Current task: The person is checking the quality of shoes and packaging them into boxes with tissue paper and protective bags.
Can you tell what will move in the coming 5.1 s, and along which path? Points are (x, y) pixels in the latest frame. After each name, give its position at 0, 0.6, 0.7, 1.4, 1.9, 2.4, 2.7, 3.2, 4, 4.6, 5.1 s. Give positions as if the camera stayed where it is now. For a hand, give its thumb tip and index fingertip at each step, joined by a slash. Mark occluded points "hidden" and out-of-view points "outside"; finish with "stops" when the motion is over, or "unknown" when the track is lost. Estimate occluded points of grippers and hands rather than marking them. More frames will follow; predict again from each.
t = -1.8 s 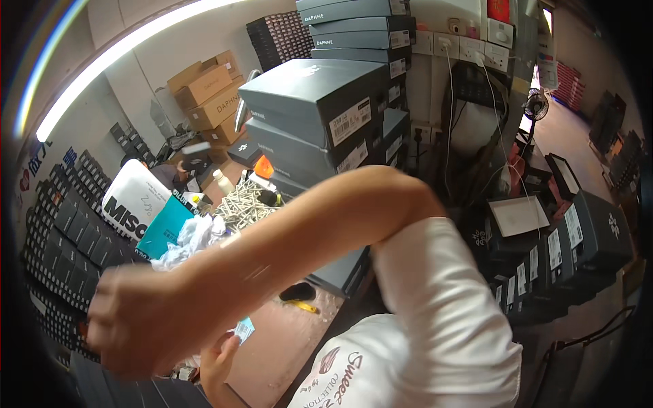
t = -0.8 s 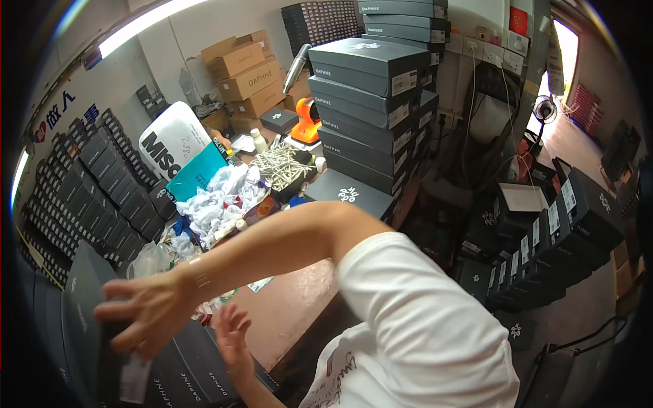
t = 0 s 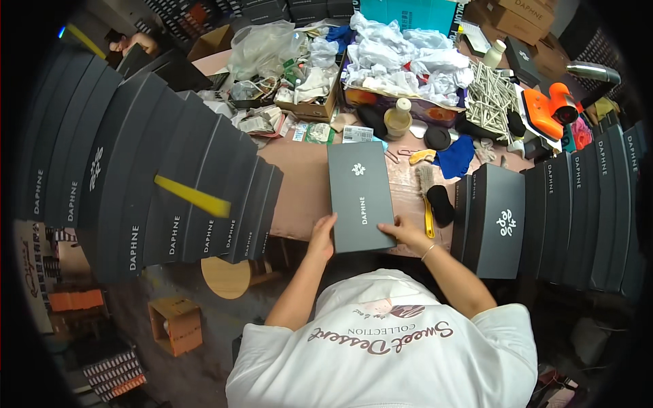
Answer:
gray Daphne shoebox lid: (360, 196) (291, 179) (307, 171) stops
black pointed shoe with jeweled strap: hidden (372, 192) (378, 196) (329, 262) (312, 233) (313, 206) (299, 181) stops
black pointed shoe with jeweled strap: hidden hidden hidden hidden hidden hidden hidden (352, 201) (431, 183) hidden hidden
small white paper wad: hidden hidden hidden (372, 161) (372, 159) (411, 147) (397, 146) stops
left hand: (334, 213)/(337, 212) (287, 209)/(276, 185) (341, 225)/(341, 199) (332, 237)/(344, 250) (298, 234)/(325, 237) (302, 201)/(323, 208) (358, 230)/(351, 205) (307, 230)/(305, 225) (303, 219)/(303, 216) (285, 217)/(284, 219) (295, 225)/(294, 214)
right hand: (381, 223)/(385, 223) (371, 204)/(373, 189) (382, 199)/(385, 193) (351, 226)/(344, 223) (370, 171)/(372, 170) (388, 185)/(401, 153) (396, 202)/(397, 192) (364, 226)/(368, 203) (429, 202)/(435, 189) (412, 210)/(420, 178) (322, 235)/(313, 212)

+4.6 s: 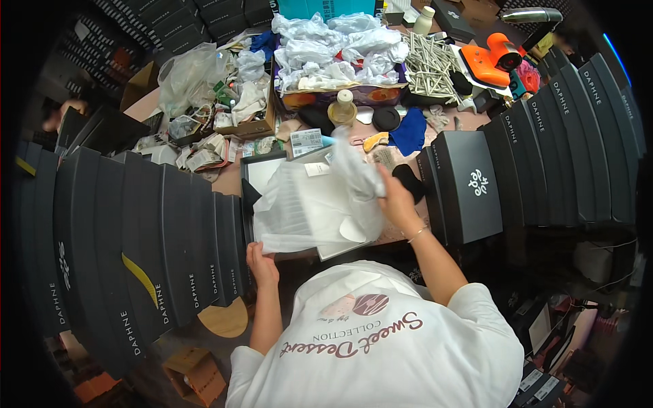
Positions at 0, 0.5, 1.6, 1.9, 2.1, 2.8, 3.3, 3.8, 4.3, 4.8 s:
gray shoebox base: (332, 201) (332, 201) (333, 218) (334, 200) (335, 194) stops
black pointed shoe with jeweled strap: (250, 199) (250, 199) (250, 199) (250, 199) (250, 199) (250, 199) (266, 209) (268, 214) (307, 217) (312, 210)
black pointed shoe with jeweled strap: hidden hidden (375, 169) (375, 169) (384, 169) (335, 170) (328, 182) (321, 177) stops
white wrapping tissue sheet: (316, 202) (332, 200) (330, 208) (334, 193) (339, 189) (333, 179) stops
white toe insert: (352, 228) (352, 228) (352, 228) (352, 228) (352, 228) hidden hidden hidden (303, 210) (309, 200)
left hand: (259, 243)/(259, 245) (272, 249)/(268, 239) (318, 221)/(298, 207) (312, 205)/(300, 195) (346, 226)/(339, 207) (325, 218)/(328, 212) (265, 215)/(252, 203) (266, 215)/(274, 214) (319, 239)/(312, 222) (317, 231)/(316, 216)
right hand: (382, 198)/(381, 166) (301, 249)/(285, 229) (354, 211)/(348, 207) (357, 210)/(361, 195) (390, 203)/(397, 188) (347, 204)/(344, 192) (340, 235)/(341, 234) (347, 235)/(348, 234) (324, 220)/(323, 216) (321, 194)/(320, 193)

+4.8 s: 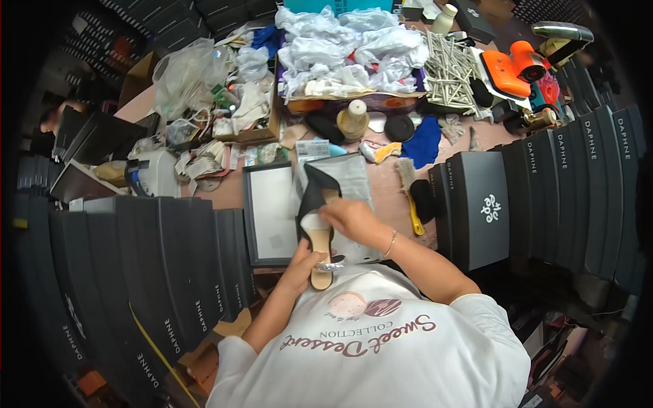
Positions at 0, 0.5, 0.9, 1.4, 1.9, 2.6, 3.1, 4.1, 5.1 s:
black pointed shoe with jeweled strap: (317, 231) (283, 226) (265, 225) stops
black pointed shoe with jeweled strap: (325, 189) (325, 189) (325, 189) (331, 203) (341, 205) (342, 208) (343, 216) (337, 228) (345, 213)
white toe insert: (315, 221) (279, 215) (265, 217) stops
white toe insert: (377, 122) (377, 125) (386, 154) (333, 197) (337, 193) (341, 194) (341, 208) (338, 224) (345, 208)
left hand: (322, 253)/(322, 234) (282, 234)/(293, 231) (316, 232)/(304, 206) (353, 224)/(348, 211) (328, 214)/(335, 213) (338, 225)/(345, 222) (356, 241)/(334, 221) (346, 245)/(331, 227) (348, 226)/(339, 215)
right hand: (328, 216)/(327, 214) (380, 131)/(381, 123) (399, 155)/(394, 156) (351, 202)/(351, 198) (349, 191)/(347, 187) (343, 209)/(340, 204) (342, 231)/(336, 221) (404, 80)/(396, 72) (396, 89)/(393, 83)

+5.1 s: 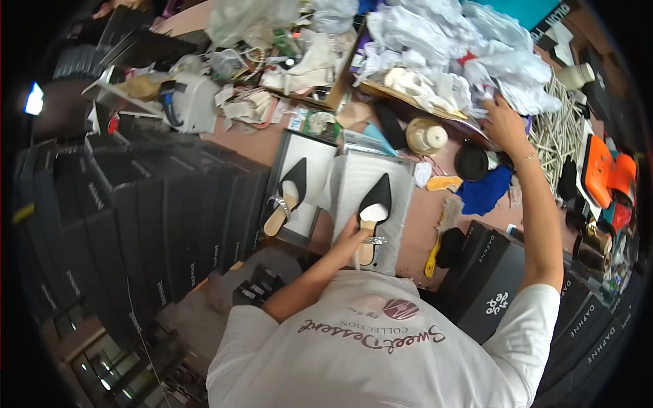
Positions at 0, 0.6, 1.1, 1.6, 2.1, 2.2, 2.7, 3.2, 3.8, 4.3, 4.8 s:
black pointed shoe with jeweled strap: (372, 216) (367, 237) (348, 244) (360, 247) (357, 238) (355, 236) (365, 242) (372, 237) (372, 218) stops
small white paper wad: (422, 173) (422, 173) (422, 173) (422, 173) (430, 157) (429, 164) (368, 233) hidden hidden hidden hidden
white toe insert: (374, 212) (368, 224) (351, 226) (367, 224) (365, 219) (363, 215) (373, 218) (385, 211) (364, 213) (364, 213) hidden
crumpled white paper stuffing: hidden (501, 109) (367, 229) (369, 225) (362, 225) (361, 221) (369, 222) (377, 216) (364, 216) stops
white foam piece: hidden (346, 283) (329, 285) hidden hidden hidden hidden hidden (330, 262) (335, 262) (328, 221)
left hand: (369, 231)/(367, 213) (351, 245)/(369, 246) (336, 250)/(352, 246) (358, 268)/(362, 242) (344, 259)/(357, 243) (344, 255)/(356, 240) (361, 273)/(364, 242) (358, 273)/(363, 237) (315, 231)/(328, 213) (297, 191)/(290, 192) (293, 203)/(298, 191)
right hand: (489, 118)/(489, 109) (507, 123)/(503, 111) (373, 251)/(371, 237) (376, 221)/(374, 191) (427, 169)/(428, 158) (427, 176)/(432, 168) (371, 251)/(365, 240) (374, 218)/(406, 187) (321, 278)/(326, 247) (336, 270)/(344, 261) (332, 233)/(334, 215)

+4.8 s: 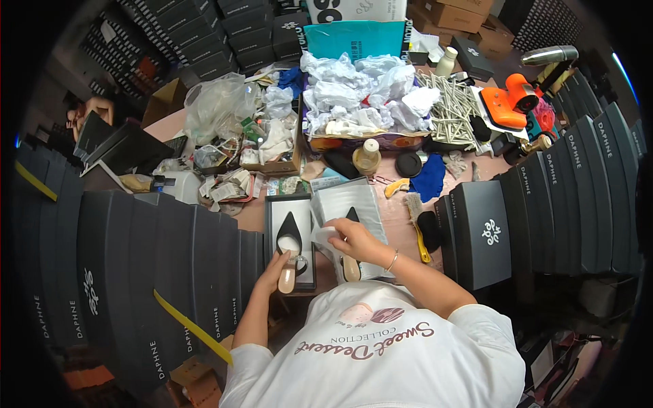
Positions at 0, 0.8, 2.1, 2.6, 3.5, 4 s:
black pointed shoe with jeweled strap: (289, 251) (342, 240) (277, 258) (280, 257) (340, 251) (354, 246)
white foam piece: (326, 236) hidden (278, 261) (276, 253) (336, 246) (351, 233)
crumpled white paper stuffing: hidden hidden hidden hidden (390, 137) (393, 181)
loose crumpled white tissue: (419, 103) (419, 103) (426, 130) (465, 160) stops
left hand: (290, 251)/(291, 245) (359, 275)/(331, 246) (281, 273)/(282, 274) (274, 264)/(283, 265) (333, 264)/(345, 261) (356, 260)/(358, 252)
right hand: (333, 241)/(329, 226) (336, 235)/(327, 218) (392, 148)/(393, 145) (392, 143)/(394, 141) (385, 145)/(389, 142) (398, 188)/(390, 172)

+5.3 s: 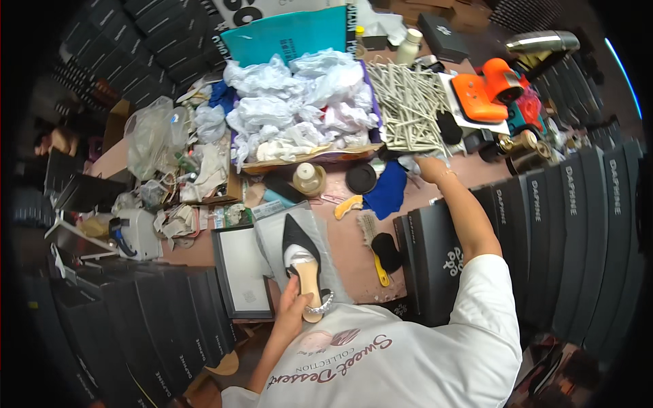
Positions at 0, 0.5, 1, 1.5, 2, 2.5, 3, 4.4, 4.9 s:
black pointed shoe with jeweled strap: (303, 266) (313, 254) (298, 270) (257, 280) (248, 273) (242, 268) (280, 285) (294, 309) (278, 319)
white foam piece: (297, 252) (308, 242) (293, 256) (251, 263) hidden hidden hidden hidden hidden
crumpled white paper stuffing: (300, 259) (311, 247) (296, 263) (253, 271) (246, 270) hidden hidden hidden hidden
loose crumpled white tissue: (412, 163) (380, 137) hidden hidden hidden hidden hidden hidden hidden
black oval sponge: (387, 252) (387, 252) (387, 252) (387, 252) (387, 252) (383, 239) (365, 172) (353, 254) (353, 254)
small beige rubber cleaning pad: (254, 194) (254, 194) (254, 194) (254, 194) (254, 194) (254, 194) (254, 194) (300, 257) (260, 190)
left hand: (309, 294)/(303, 274) (322, 283)/(306, 267) (314, 295)/(298, 277) (232, 294)/(252, 282) (270, 293)/(245, 273) (253, 290)/(232, 269) (276, 308)/(271, 280) (286, 281)/(307, 274) (258, 293)/(280, 280)
right hand: (421, 168)/(418, 162) (384, 149)/(386, 144) (316, 214)/(306, 177) (278, 272)/(283, 230) (322, 296)/(322, 281) (386, 250)/(387, 231) (369, 180)/(369, 164) (305, 275)/(311, 279) (265, 196)/(262, 195)

